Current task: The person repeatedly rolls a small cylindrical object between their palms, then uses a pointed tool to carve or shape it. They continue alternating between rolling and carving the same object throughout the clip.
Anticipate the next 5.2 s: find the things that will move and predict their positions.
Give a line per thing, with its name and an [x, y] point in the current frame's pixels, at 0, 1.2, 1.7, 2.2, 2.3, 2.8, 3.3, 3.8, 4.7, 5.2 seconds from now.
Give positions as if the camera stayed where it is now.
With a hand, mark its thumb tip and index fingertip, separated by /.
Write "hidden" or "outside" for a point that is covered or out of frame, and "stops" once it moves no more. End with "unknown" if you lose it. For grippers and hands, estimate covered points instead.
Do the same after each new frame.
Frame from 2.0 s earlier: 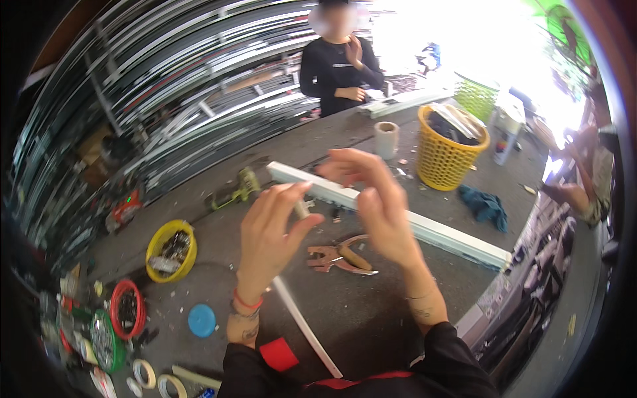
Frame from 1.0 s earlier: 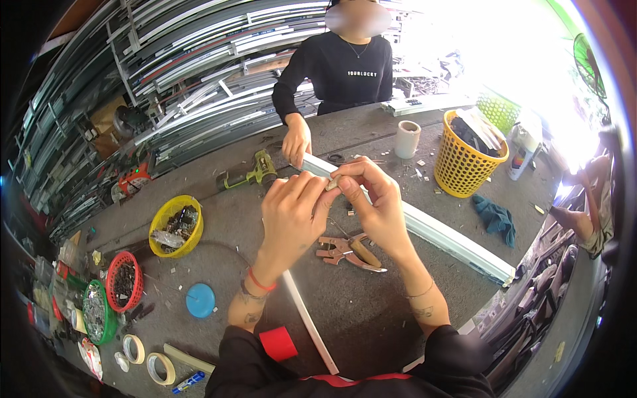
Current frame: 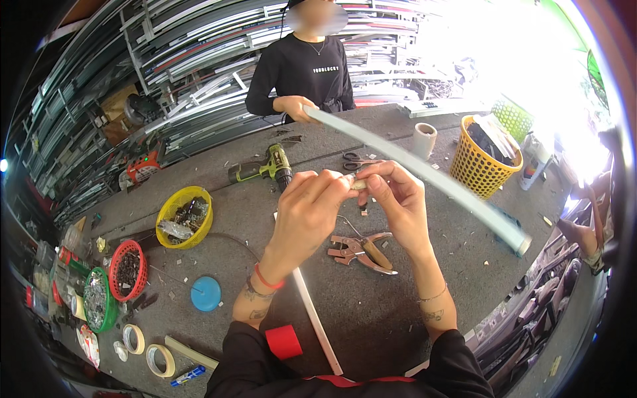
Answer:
small beige cylindrical roll: [358, 185] hidden hidden hidden hidden [337, 201] [332, 204] [326, 225] hidden hidden
left hand: [350, 191]/[348, 182] [344, 188]/[348, 178] [346, 197]/[350, 184] [340, 196]/[346, 181] [341, 197]/[347, 182] [356, 210]/[338, 158] [341, 204]/[340, 177] [349, 212]/[352, 168] [341, 229]/[329, 221] [357, 245]/[346, 231]
right hand: [370, 177]/[357, 175] [357, 193]/[358, 189] [349, 206]/[348, 203] [333, 203]/[338, 203] [333, 204]/[341, 204] [331, 217]/[345, 194] [335, 222]/[351, 207] [326, 244]/[341, 235] [334, 245]/[352, 243] [346, 255]/[366, 251]

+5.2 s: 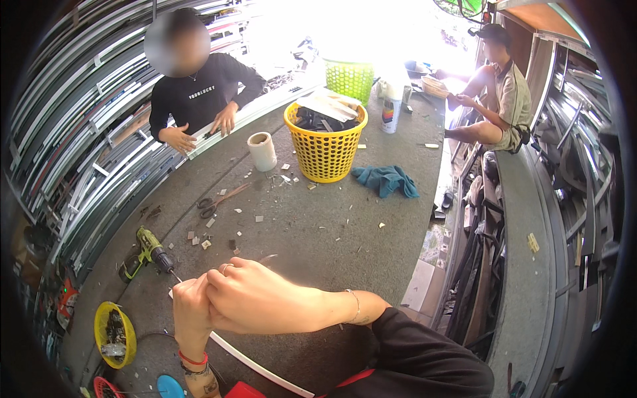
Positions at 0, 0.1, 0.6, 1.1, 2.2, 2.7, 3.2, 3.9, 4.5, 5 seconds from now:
small beige cylindrical roll: hidden hidden [229, 202] [241, 187] [205, 270] [190, 266] [190, 268] hidden hidden hidden
left hand: [227, 295]/[212, 288] [226, 292]/[212, 287] [233, 274]/[178, 230] [204, 266]/[186, 244] [203, 280]/[192, 275] [186, 274]/[179, 265] [189, 276]/[184, 266] [202, 261]/[192, 242] [203, 272]/[196, 264] [178, 307]/[177, 290]
right hand: [219, 312]/[234, 299] [219, 311]/[234, 297] [242, 217]/[248, 214] [241, 201]/[251, 188] [218, 281]/[210, 263] [204, 277]/[194, 258] [200, 275]/[197, 260] [207, 266]/[209, 254] [211, 277]/[216, 261] [214, 252]/[220, 245]

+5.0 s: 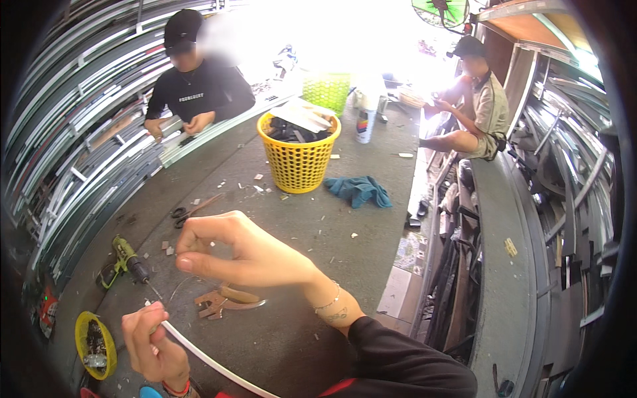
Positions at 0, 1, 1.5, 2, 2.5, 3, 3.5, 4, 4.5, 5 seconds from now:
small beige cylindrical roll: hidden [148, 324] [147, 324] [157, 321] [175, 303] hidden hidden hidden hidden hidden
left hand: [153, 319]/[151, 302] [148, 317]/[138, 301] [147, 317]/[139, 301] [159, 315]/[149, 299] [168, 308]/[157, 270] [127, 324]/[138, 275] [173, 374]/[164, 279] unknown

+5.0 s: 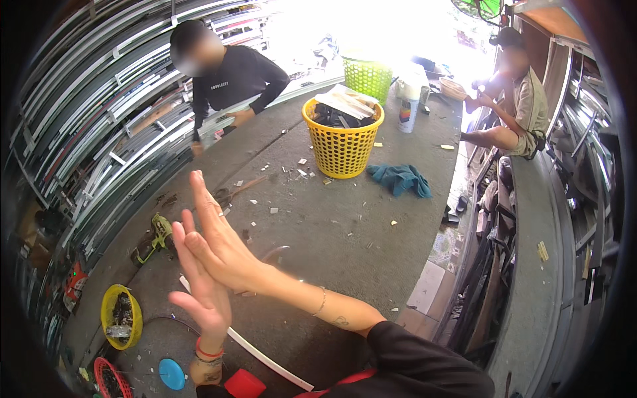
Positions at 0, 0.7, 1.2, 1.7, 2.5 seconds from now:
left hand: [161, 299]/[170, 224] [157, 341]/[142, 267] [176, 267]/[176, 245] [190, 255]/[188, 226] [202, 262]/[195, 228]
right hand: [183, 243]/[190, 181] [161, 296]/[155, 280] [177, 265]/[179, 242] [182, 249]/[185, 200] [200, 278]/[211, 276]

